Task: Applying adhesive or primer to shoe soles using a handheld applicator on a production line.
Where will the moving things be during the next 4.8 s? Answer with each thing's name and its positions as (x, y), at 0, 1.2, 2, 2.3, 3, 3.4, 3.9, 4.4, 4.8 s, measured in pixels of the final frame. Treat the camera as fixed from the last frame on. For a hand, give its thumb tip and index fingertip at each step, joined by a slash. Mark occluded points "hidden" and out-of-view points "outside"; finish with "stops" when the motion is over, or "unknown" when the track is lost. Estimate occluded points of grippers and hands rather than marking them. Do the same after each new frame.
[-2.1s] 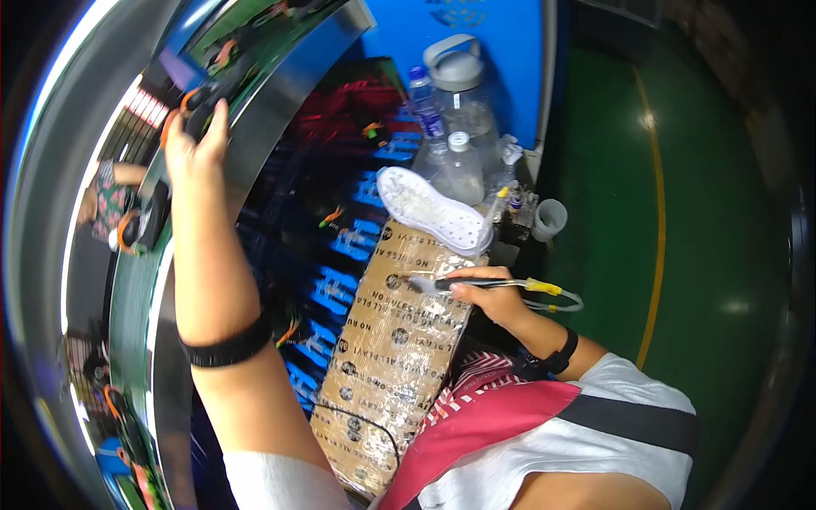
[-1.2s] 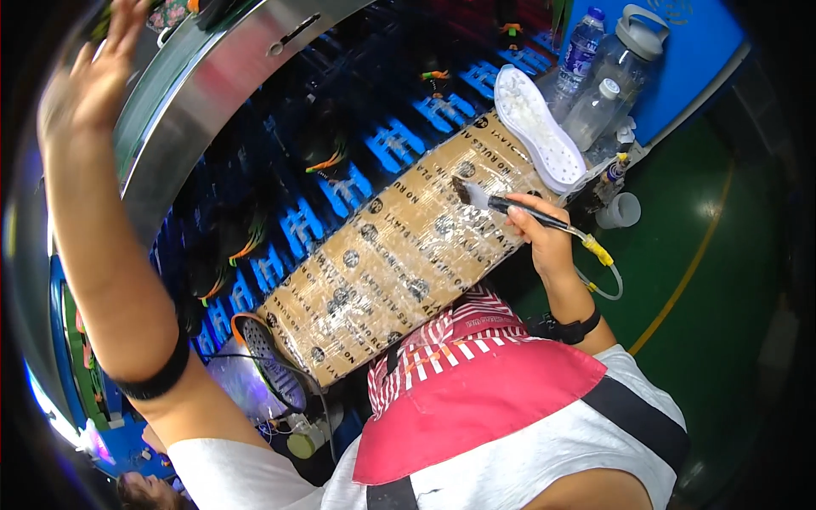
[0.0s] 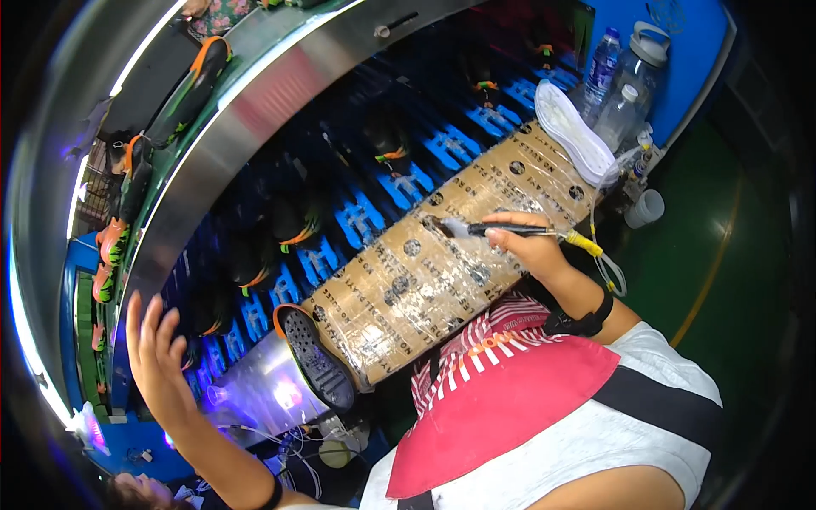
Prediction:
glue brush applicator with tube: (491, 229) (444, 231) (432, 235) (431, 234) (439, 231) (440, 232) stops
black sole with orange heel and green side: (114, 238) (114, 238) (114, 238) (114, 238) (109, 242) (136, 383) (257, 383) (251, 370) (244, 362)
left hand: (142, 325)/(137, 297) (320, 417)/(330, 404) (315, 407)/(298, 405) (174, 357)/(145, 353) (95, 264)/(97, 255) (159, 444)/(149, 423) (274, 414)/(256, 425) (303, 428)/(290, 428) (345, 410)/(344, 408)
right hand: (489, 235)/(482, 223) (448, 234)/(442, 223) (430, 240)/(425, 230) (429, 239)/(423, 230) (436, 237)/(431, 226) (437, 238)/(430, 227) (450, 232)/(442, 221) (442, 237)/(436, 227) (444, 235)/(437, 226)

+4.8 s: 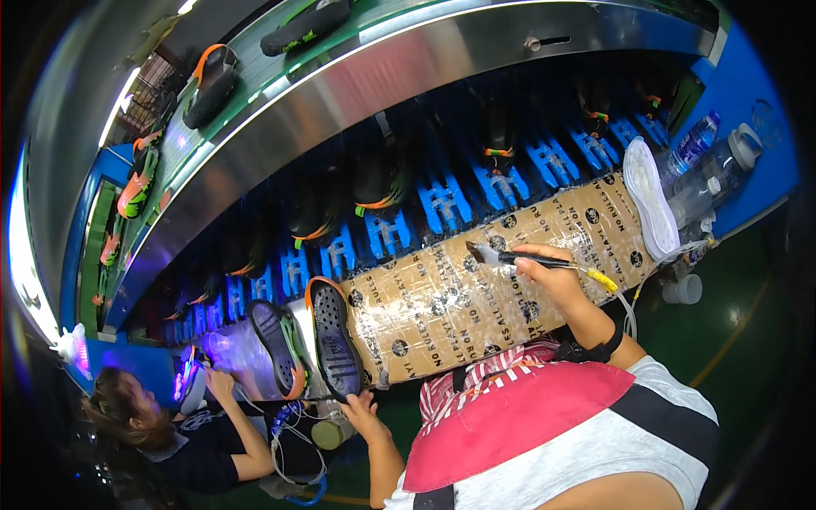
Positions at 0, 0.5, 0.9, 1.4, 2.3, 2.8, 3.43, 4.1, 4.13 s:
glue brush applicator with tube: (520, 258) (529, 255) (532, 251) (521, 253) (533, 244) (532, 239) (533, 243) stops
black sole with orange heel: (334, 338) (325, 329) (310, 335) (273, 354) (337, 393) (345, 395) (244, 341) (170, 139) (171, 139)
left hand: (350, 395)/(347, 391) (338, 377)/(315, 381) (313, 378)/(281, 379) (276, 417)/(237, 408) (260, 424)/(250, 373) (273, 414)/(268, 363) (192, 428)/(165, 386) (171, 166)/(121, 181) (170, 165)/(121, 180)
right hand: (518, 263)/(512, 251) (527, 259)/(521, 246) (532, 255)/(527, 243) (521, 256)/(516, 244) (531, 245)/(527, 234) (531, 239)/(527, 229) (530, 245)/(525, 234) (539, 248)/(535, 237) (538, 248)/(534, 237)

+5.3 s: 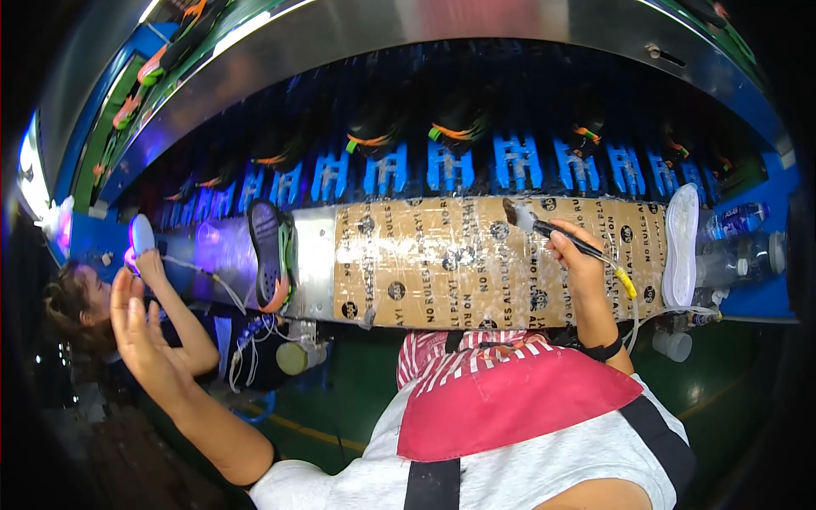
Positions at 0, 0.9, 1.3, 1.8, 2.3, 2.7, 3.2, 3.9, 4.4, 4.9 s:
glue brush applicator with tube: (553, 232) (544, 245) (548, 245) (561, 229) (515, 246) (492, 274) (462, 305) (466, 309) (465, 333) (461, 326)
black sole with orange heel and green side: (272, 255) (278, 243) (282, 240) (363, 224) (453, 239) (435, 235) (411, 224) (368, 214) (341, 210) (367, 191)
left hand: (136, 294)/(127, 268) (270, 269)/(287, 257) (279, 274)/(302, 240) (349, 251)/(400, 232) (436, 266)/(470, 254) (423, 269)/(457, 256) (402, 262)/(442, 249) (363, 249)/(413, 219) (340, 248)/(396, 217) (356, 248)/(393, 218)
right hand: (553, 235)/(551, 220) (543, 250)/(542, 234) (544, 248)/(543, 234) (563, 237)/(559, 218) (502, 238)/(510, 217) (476, 280)/(477, 258) (455, 301)/(454, 285) (449, 312)/(443, 294) (447, 347)/(433, 332) (449, 341)/(433, 328)

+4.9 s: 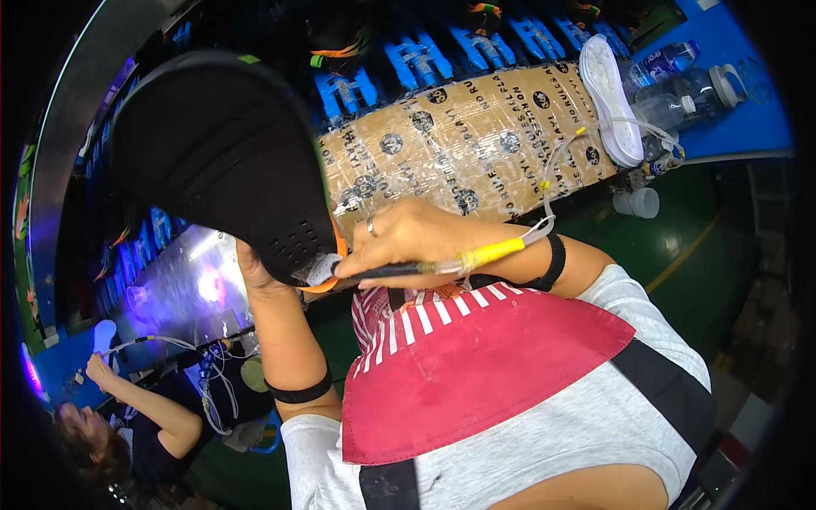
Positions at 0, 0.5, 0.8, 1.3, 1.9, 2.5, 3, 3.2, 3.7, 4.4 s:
glue brush applicator with tube: (380, 270) (392, 271) (387, 267) (408, 275) (408, 190) (398, 181) (343, 164) (334, 192) (326, 225) (341, 273)
black sole with orange heel and green side: (232, 172) (350, 163) (374, 181) (362, 192) (222, 210) (306, 213) (343, 202) (330, 204) (310, 200) (263, 189)
left hand: (240, 238)/(270, 185) (286, 203)/(316, 190) (306, 202)/(334, 197) (305, 204)/(330, 205) (201, 260)/(217, 205) (273, 250)/(308, 202) (304, 256)/(347, 213) (303, 258)/(341, 220) (297, 248)/(331, 210) (252, 237)/(289, 170)
right hand: (374, 294)/(348, 288) (379, 286)/(354, 283) (373, 284)/(347, 280) (384, 294)/(365, 292) (394, 217)/(376, 190) (378, 195)/(366, 174) (320, 159)/(317, 133) (307, 196)/(294, 167) (307, 226)/(296, 205) (323, 279)/(301, 265)

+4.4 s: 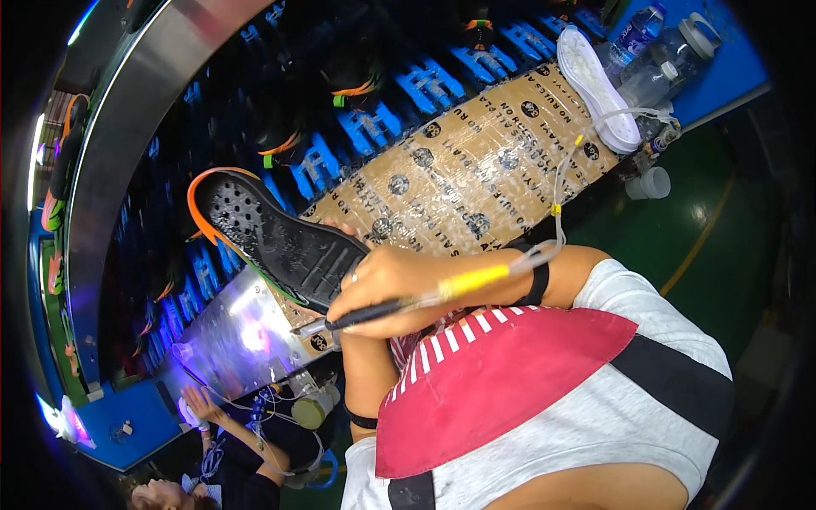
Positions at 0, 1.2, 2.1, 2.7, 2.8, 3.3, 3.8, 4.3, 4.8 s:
glue brush applicator with tube: (366, 315) (401, 308) (409, 311) (397, 302) (391, 275) (396, 217) (397, 233) (412, 211) (397, 213)
black sole with orange heel and green side: (287, 249) (261, 222) (363, 258) (349, 263) (363, 261) (362, 264) (315, 276) (258, 308) (47, 320)
left hand: (284, 292)/(307, 228) (233, 302)/(265, 231) (305, 243)/(331, 246) (301, 271)/(333, 255) (312, 275)/(346, 256) (323, 284)/(352, 263) (273, 343)/(278, 310) (251, 367)/(214, 360) (66, 387)/(70, 389)
right hand: (351, 322)/(329, 312) (390, 326)/(367, 324) (410, 313)/(386, 322) (395, 325)/(377, 314) (382, 304)/(367, 290) (376, 229)/(369, 214) (385, 249)/(372, 233) (402, 228)/(391, 211) (391, 229)/(381, 213)

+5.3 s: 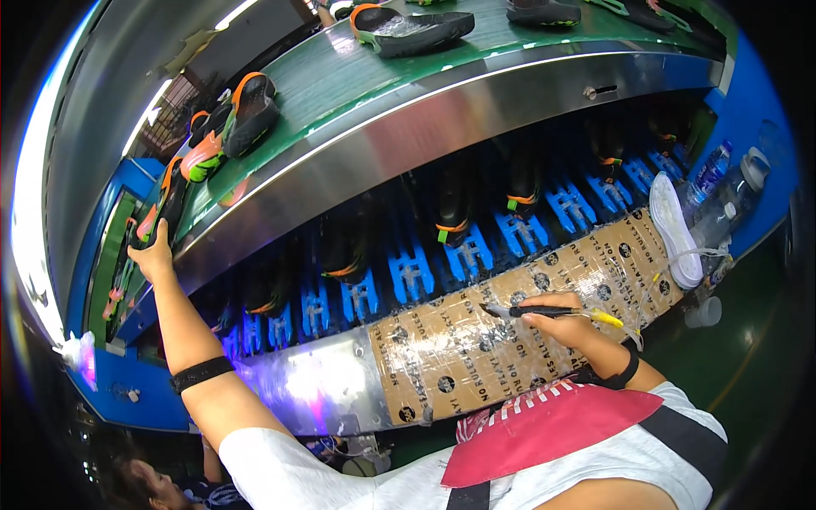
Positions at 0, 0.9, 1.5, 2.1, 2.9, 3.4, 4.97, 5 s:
glue brush applicator with tube: (535, 310) (535, 304) (565, 287) (562, 313) (496, 369) (493, 396) (502, 406) (505, 408)
black sole with orange heel and green side: (207, 150) (209, 145) (307, 307) (437, 364) (475, 352) (457, 351) (414, 337) (415, 336)
left hand: (163, 220)/(130, 249) (205, 172)/(196, 163) (306, 408)/(279, 369) (418, 388)/(449, 370) (459, 374)/(487, 353) (442, 377)/(472, 359) (392, 379)/(420, 343) (394, 377)/(419, 343)
right hand: (524, 319)/(522, 305) (525, 313)/(523, 298) (561, 292)/(556, 279) (561, 318)/(553, 303) (486, 366)/(485, 354) (486, 390)/(478, 379) (496, 417)/(480, 412) (497, 420)/(482, 415)

